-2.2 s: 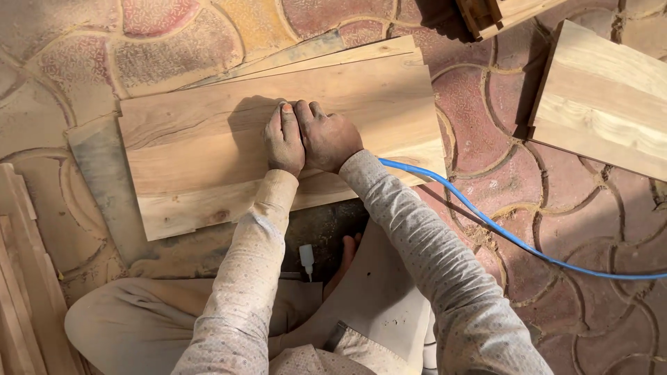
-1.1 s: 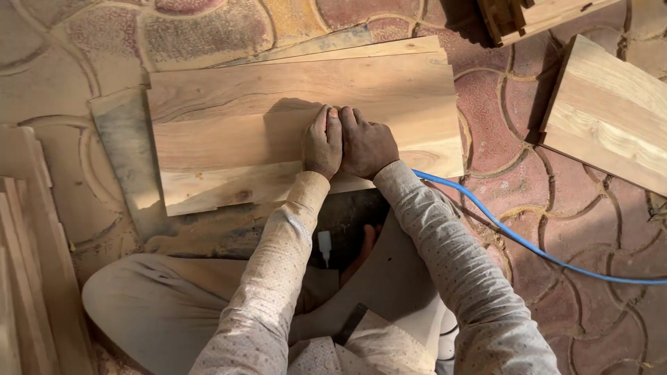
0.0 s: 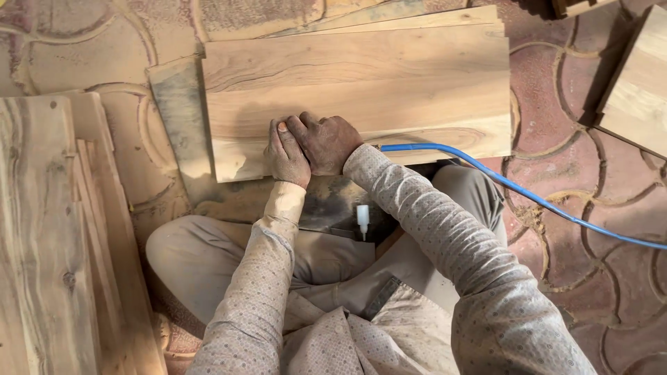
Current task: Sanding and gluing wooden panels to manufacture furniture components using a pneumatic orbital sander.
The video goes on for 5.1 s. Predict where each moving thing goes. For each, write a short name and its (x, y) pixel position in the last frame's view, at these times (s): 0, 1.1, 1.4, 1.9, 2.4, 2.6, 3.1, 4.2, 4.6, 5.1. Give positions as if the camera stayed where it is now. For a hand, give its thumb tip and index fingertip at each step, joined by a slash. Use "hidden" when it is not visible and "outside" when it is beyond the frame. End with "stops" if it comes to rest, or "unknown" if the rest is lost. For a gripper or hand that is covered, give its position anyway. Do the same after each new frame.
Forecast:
pneumatic orbital sander with blue hose: (306, 148) (518, 48) (409, 39) (182, 115) (234, 179) (329, 153) (484, 120) (329, 84) (439, 101) (342, 107)
small white glue bottle: (363, 218) (363, 218) (363, 218) (363, 218) (363, 218) (363, 218) (352, 214) (310, 175) (302, 178) (300, 178)
left hand: (281, 123)/(293, 121) (526, 7)/(523, 18) outside/(409, 8) (145, 88)/(167, 90) (202, 163)/(211, 151) (310, 215)/(307, 197) (344, 242)/(355, 235) (285, 178)/(275, 165) (285, 174)/(274, 165) (279, 171)/(270, 163)
right hand: (294, 157)/(289, 121) (499, 49)/(530, 14) (397, 41)/(417, 4) (167, 111)/(159, 80) (229, 190)/(215, 150) (319, 166)/(326, 129) (477, 121)/(507, 98) (324, 91)/(338, 58) (433, 104)/(460, 80) (337, 113)/(353, 88)

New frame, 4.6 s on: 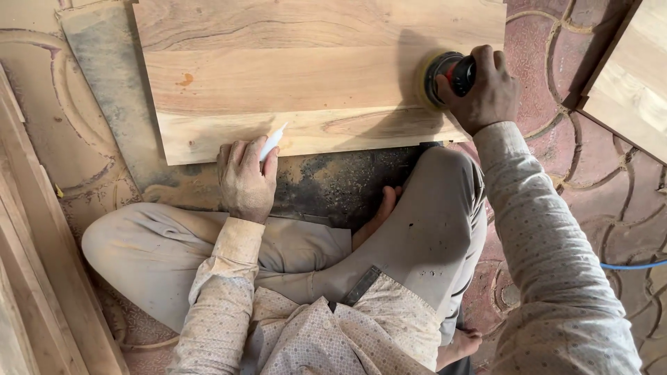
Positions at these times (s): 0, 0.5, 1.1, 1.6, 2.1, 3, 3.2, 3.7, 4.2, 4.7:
pneumatic orbital sander with blue hose: (448, 79) (344, 74) (287, 100) (270, 98) (301, 127) (474, 66) (468, 73) (427, 90) (427, 74) (479, 88)
small white glue bottle: (272, 143) (266, 141) (227, 134) (222, 133) (241, 131) (394, 125) (396, 125) (367, 111) (357, 108) (359, 110)
left hand: (276, 150)/(265, 139) (269, 147)/(259, 137) (235, 136)/(230, 134) (232, 134)/(224, 130) (250, 132)/(238, 124) (397, 133)/(392, 121) (399, 132)/(394, 120) (374, 116)/(367, 110) (364, 112)/(357, 107) (367, 115)/(359, 107)
right hand: (441, 81)/(475, 59) (337, 81)/(361, 52) (278, 113)/(289, 75) (267, 117)/(272, 76) (291, 152)/(298, 109) (464, 65)/(505, 41) (459, 75)/(495, 55) (413, 98)/(448, 75) (416, 76)/(450, 56) (470, 89)/(505, 74)

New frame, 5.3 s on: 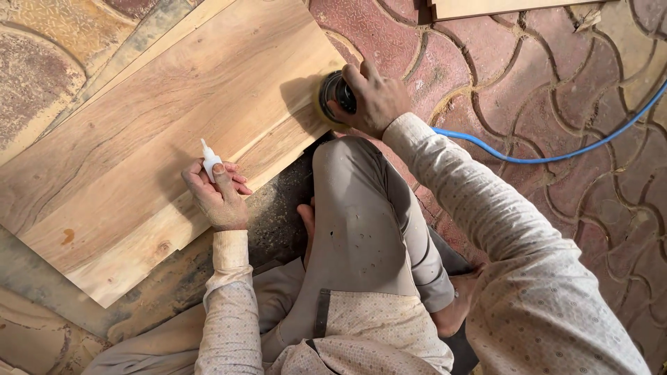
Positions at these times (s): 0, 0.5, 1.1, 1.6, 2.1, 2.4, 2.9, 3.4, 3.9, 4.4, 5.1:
pneumatic orbital sander with blue hose: (337, 97) (332, 77) (288, 54) (313, 56) (344, 95) (328, 93) (318, 67) (168, 46) (12, 246) (152, 224) (186, 172)
small white glue bottle: (212, 162) (280, 149) (329, 118) (328, 118) (285, 111) (275, 109) (215, 175) (197, 203) (200, 330) (12, 330) outside
left hand: (217, 165)/(212, 161) (284, 152)/(275, 144) (331, 124)/(323, 96) (331, 123)/(318, 120) (287, 113)/(286, 109) (278, 111)/(277, 111) (222, 180)/(217, 169) (200, 209)/(197, 200) (202, 340)/(196, 329) (12, 340)/outside outside
right hand: (329, 106)/(350, 74) (322, 83)/(342, 50) (280, 61)/(289, 19) (305, 64)/(316, 21) (338, 108)/(355, 70) (322, 104)/(338, 66) (312, 77)/(326, 39) (162, 52)/outside (7, 256)/outside (155, 239)/(141, 202) (187, 183)/(177, 145)

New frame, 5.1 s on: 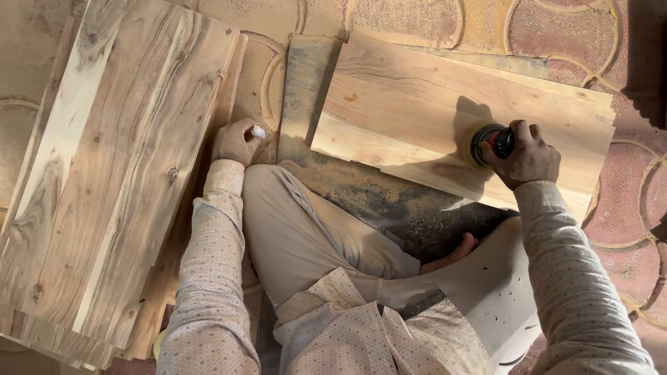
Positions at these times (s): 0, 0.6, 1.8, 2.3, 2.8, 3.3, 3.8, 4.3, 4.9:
pneumatic orbital sander with blue hose: (490, 145) (495, 146) (514, 147) outside (527, 266) (294, 223) (273, 223) (316, 224) (397, 240)
wooden panel with notched corners: (461, 127) (461, 127) (468, 131) (467, 169) (460, 210) (476, 235) (460, 227) (478, 235) (501, 236)
small white glue bottle: (257, 132) (273, 124) (271, 118) stops
left hand: (260, 136)/(255, 127) (273, 128)/(273, 120) (346, 71)/(334, 87) (305, 123)/(309, 114) (255, 164)/(272, 176) (247, 183)/(277, 190) (248, 185)/(273, 192) (244, 187)/(274, 193) (275, 180)/(291, 191)
right hand: (482, 150)/(511, 129) (483, 150)/(528, 127) (498, 151)/(543, 135) outside (520, 262)/(588, 254) (277, 221)/(312, 193) (258, 222)/(291, 195) (300, 222)/(334, 199) (381, 231)/(424, 213)

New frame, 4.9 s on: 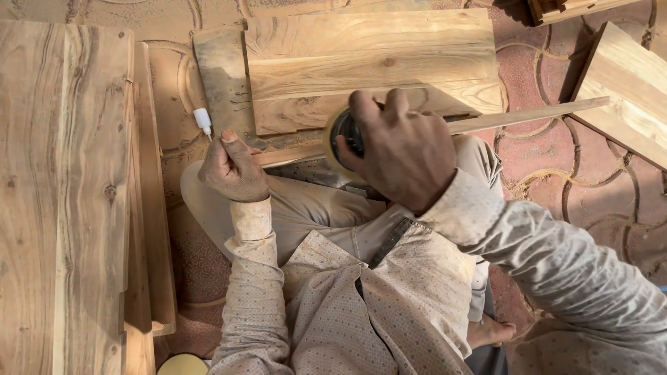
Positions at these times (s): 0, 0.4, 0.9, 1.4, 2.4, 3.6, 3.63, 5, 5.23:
pneumatic orbital sander with blue hose: (350, 138) (378, 131) (407, 134) (458, 122) (441, 107) (540, 110) (536, 112) (533, 96) (606, 77)
wooden panel with notched corners: (432, 129) (437, 127) (436, 129) (434, 127) (438, 126) (404, 146) (406, 146) (389, 131) (385, 129)
left hand: (226, 130)/(245, 147) (227, 131)/(246, 149) (224, 131)/(244, 152) (387, 147)/(362, 136) (384, 150)/(358, 140) (363, 164)/(340, 153) (363, 163)/(340, 151) (249, 153)/(243, 134) (256, 149)/(237, 139)
right hand: (335, 135)/(363, 102) (361, 128)/(393, 93) (391, 130)/(426, 98) (443, 119)/(483, 85) (427, 112)/(460, 77) (530, 106)/(571, 89) (525, 107)/(566, 89) (521, 99)/(569, 81) (598, 62)/(636, 48)

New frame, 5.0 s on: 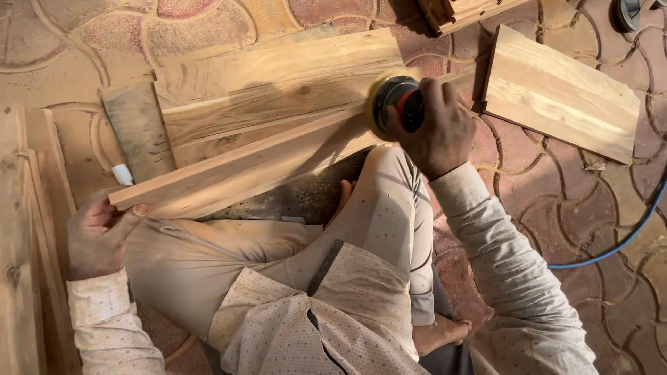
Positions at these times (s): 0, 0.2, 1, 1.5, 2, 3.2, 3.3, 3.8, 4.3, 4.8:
pneumatic orbital sander with blue hose: (398, 107) (469, 76) (146, 193) (481, 99) (479, 101) (464, 132) (464, 135) (453, 137) (465, 106) (471, 101)
wooden panel with notched corners: (292, 156) (286, 156) (304, 157) (306, 162) hidden (370, 143) (371, 144) (362, 153) (353, 147) (341, 134)
left hand: (142, 209)/(135, 190) (146, 204)/(129, 196) (143, 215)/(117, 207) (165, 205)/(132, 203) unknown
right hand: (390, 111)/(422, 90) (457, 64)/(485, 47) (115, 199)/(133, 161) (474, 91)/(505, 71) (497, 81)/(497, 83) (472, 117)/(470, 118) (472, 118)/(469, 120) (461, 122)/(456, 127) (478, 85)/(456, 82) (473, 96)/(456, 98)

